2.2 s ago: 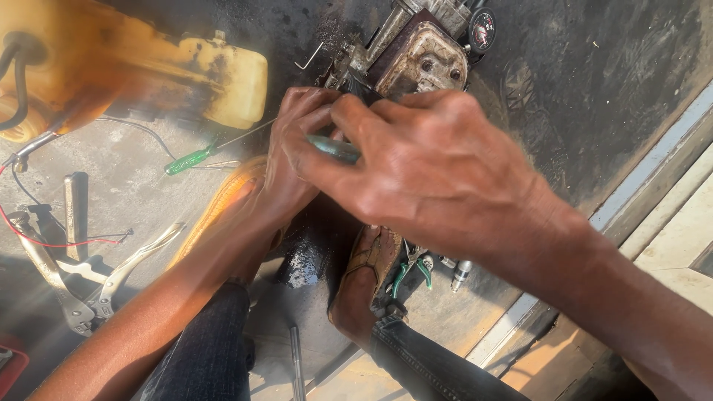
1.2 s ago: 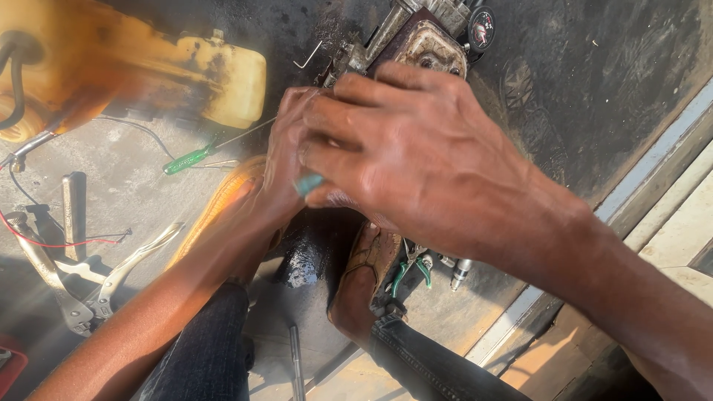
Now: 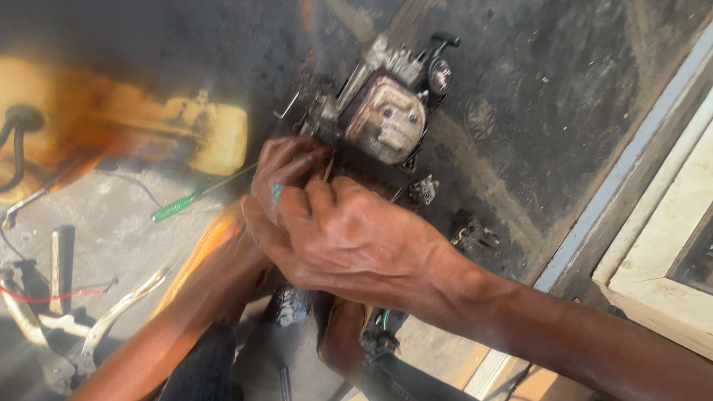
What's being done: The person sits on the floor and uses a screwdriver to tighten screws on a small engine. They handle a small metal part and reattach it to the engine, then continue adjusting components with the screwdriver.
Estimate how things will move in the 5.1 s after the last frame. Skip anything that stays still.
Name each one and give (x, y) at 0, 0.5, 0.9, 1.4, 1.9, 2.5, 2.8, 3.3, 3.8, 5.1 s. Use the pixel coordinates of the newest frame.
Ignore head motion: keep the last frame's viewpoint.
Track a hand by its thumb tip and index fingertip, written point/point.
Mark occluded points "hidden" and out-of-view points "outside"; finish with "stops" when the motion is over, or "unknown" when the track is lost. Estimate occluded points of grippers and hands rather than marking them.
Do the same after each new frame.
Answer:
teal T-handle screwdriver: (277, 196) (286, 196) (285, 189) (285, 181) (286, 218) (294, 213) (295, 217) (308, 194) (313, 216) (410, 307)
small engine: (373, 114) (373, 114) (373, 114) (373, 114) (373, 114) (373, 114) (373, 114) (373, 114) (378, 113) (396, 180)
left hand: (323, 179)/(326, 150) (319, 181)/(322, 151) (310, 173)/(314, 150) (329, 189)/(323, 158) (327, 177)/(317, 149) (319, 136)/(331, 121) (320, 128)/(328, 117) (326, 127)/(320, 103) (324, 143)/(328, 114) (360, 256)/(346, 220)
right hand: (304, 239)/(278, 195) (319, 224)/(275, 188) (302, 229)/(268, 194) (317, 192)/(261, 172) (312, 231)/(294, 198) (313, 247)/(289, 238) (320, 213)/(287, 196) (327, 219)/(293, 189) (323, 256)/(296, 213) (405, 333)/(412, 310)

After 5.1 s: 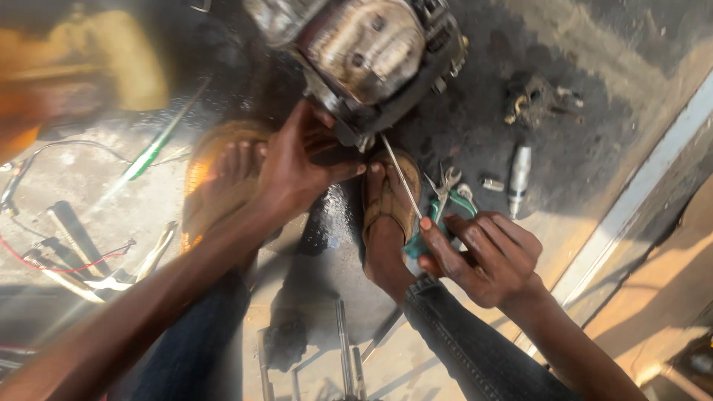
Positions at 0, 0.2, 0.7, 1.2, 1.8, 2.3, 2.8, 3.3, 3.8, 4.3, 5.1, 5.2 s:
teal T-handle screwdriver: (421, 221) (448, 217) (463, 210) (457, 215) (477, 204) (495, 209) (510, 201) (509, 196) (511, 197) (506, 204) (457, 216) (463, 211)
small engine: (359, 47) (374, 52) stops
left hand: (360, 168)/(331, 127) (375, 171)/(348, 130) (366, 159)/(348, 134) (358, 145)/(344, 127) (370, 147)/(372, 124) (386, 176)/(392, 138) (392, 190)/(402, 147) (392, 187)/(403, 146) (396, 188)/(404, 137) (392, 183)/(399, 138) (369, 165)/(370, 128) (371, 157)/(369, 127)
right hand: (420, 252)/(422, 224) (468, 230)/(464, 201) (460, 235)/(477, 193) (460, 236)/(462, 210) (475, 229)/(480, 195) (510, 226)/(499, 199) (549, 203)/(538, 182) (520, 200)/(535, 157) (542, 211)/(511, 192) (534, 200)/(516, 176) (477, 248)/(466, 214) (459, 247)/(472, 197)

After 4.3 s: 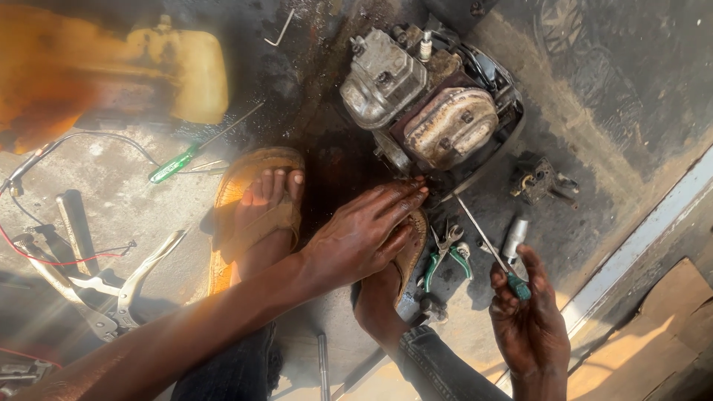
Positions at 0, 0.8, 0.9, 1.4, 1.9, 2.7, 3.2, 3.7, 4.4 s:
teal T-handle screwdriver: (509, 275) (471, 282) (478, 278) (489, 271) (496, 272) (496, 274) (497, 259) (512, 263) (496, 265)
left hand: (407, 234)/(422, 195) (393, 216)/(403, 183) (396, 209)/(402, 182) (389, 200)/(391, 182) (387, 193)/(397, 176) (354, 196)/(366, 111) (359, 194)/(374, 110) (362, 195)/(377, 111) (364, 195)/(381, 110)
right hand: (537, 278)/(520, 251) (488, 317)/(478, 281) (471, 312)/(487, 266) (484, 304)/(507, 261) (494, 300)/(494, 254) (494, 307)/(511, 265) (494, 272)/(489, 235) (507, 276)/(523, 247) (488, 291)/(507, 237)

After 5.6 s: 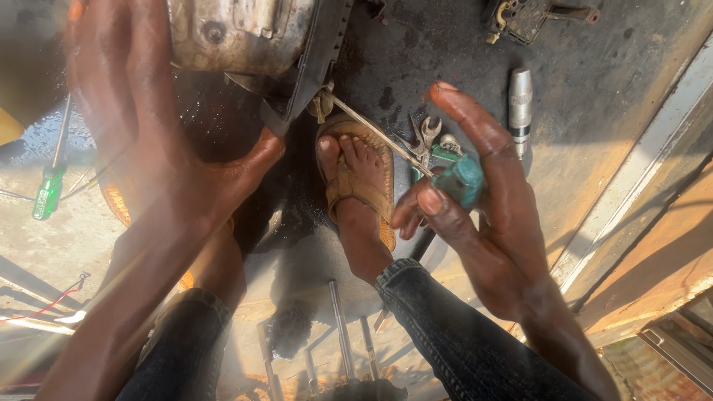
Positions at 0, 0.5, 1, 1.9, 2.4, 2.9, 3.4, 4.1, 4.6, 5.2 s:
teal T-handle screwdriver: (439, 179) (436, 188) (413, 202) (415, 191) (435, 185) (432, 189) (430, 192) (430, 188) (440, 182) (466, 131)
left hand: (263, 143)/(154, 27) (263, 144)/(154, 34) (256, 153)/(151, 42) (270, 145)/(207, 39) (264, 142)/(251, 119) (266, 141)/(245, 124) (253, 138)/(242, 126) (259, 140)/(238, 128) (268, 140)/(247, 123) (276, 137)/(246, 113)
right hand: (429, 189)/(441, 108) (450, 166)/(432, 134) (427, 251)/(422, 180) (428, 228)/(455, 164) (459, 204)/(449, 149) (429, 240)/(448, 193) (428, 224)/(439, 173) (452, 196)/(436, 127) (441, 194)/(443, 134) (453, 156)/(438, 165)

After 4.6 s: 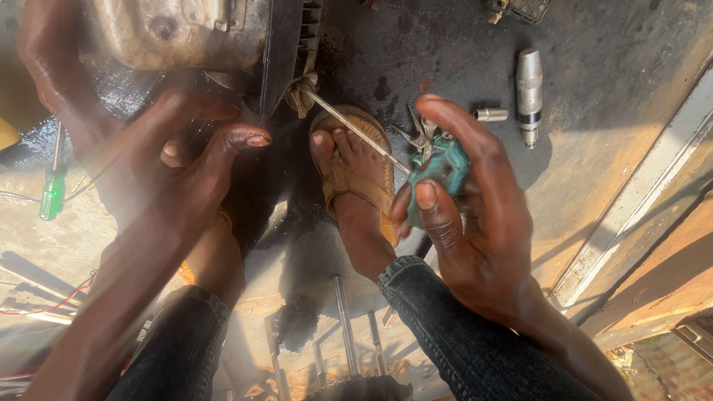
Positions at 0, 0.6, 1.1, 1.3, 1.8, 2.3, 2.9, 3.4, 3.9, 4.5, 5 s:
teal T-handle screwdriver: (420, 178) (452, 122) (344, 94) (346, 93) (345, 91) (345, 98) (344, 56) (346, 42) (345, 45) (387, 83) (423, 179)
left hand: (252, 138)/(228, 121) (256, 134)/(225, 111) (264, 134)/(248, 93) (250, 141)/(227, 107) (259, 133)/(239, 92) (261, 134)/(241, 92) (268, 136)/(245, 97) (291, 161)/(261, 103) (306, 137)/(268, 84) (303, 137)/(277, 78) (327, 175)/(338, 153)
right hand: (419, 191)/(423, 127) (436, 150)/(425, 159) (295, 99)/(303, 78) (302, 94)/(306, 80) (312, 94)/(305, 78) (311, 93)/(302, 86) (306, 85)/(295, 87) (311, 89)/(297, 90) (319, 85)/(305, 79) (379, 112)/(380, 94) (430, 206)/(422, 190)

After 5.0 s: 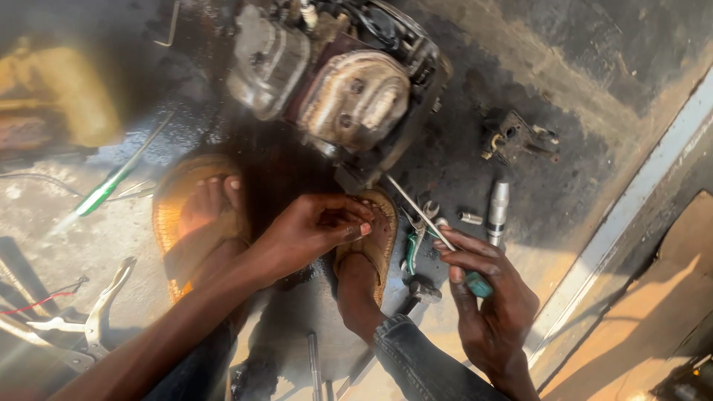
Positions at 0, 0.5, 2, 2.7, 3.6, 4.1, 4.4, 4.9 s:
teal T-handle screwdriver: (450, 247) (439, 236) (420, 263) (415, 262) (418, 240) (430, 245) (435, 252) (436, 248)
left hand: (364, 231)/(370, 217) (369, 226)/(376, 217) (396, 209)/(406, 216) (395, 202)/(404, 211) (403, 203)/(410, 212) stops
right hand: (453, 268)/(449, 255) (437, 252)/(434, 240) (424, 302)/(445, 251) (440, 297)/(446, 267) (454, 311)/(431, 290) (463, 297)/(432, 299) (456, 289)/(422, 296) (448, 243)/(440, 209)

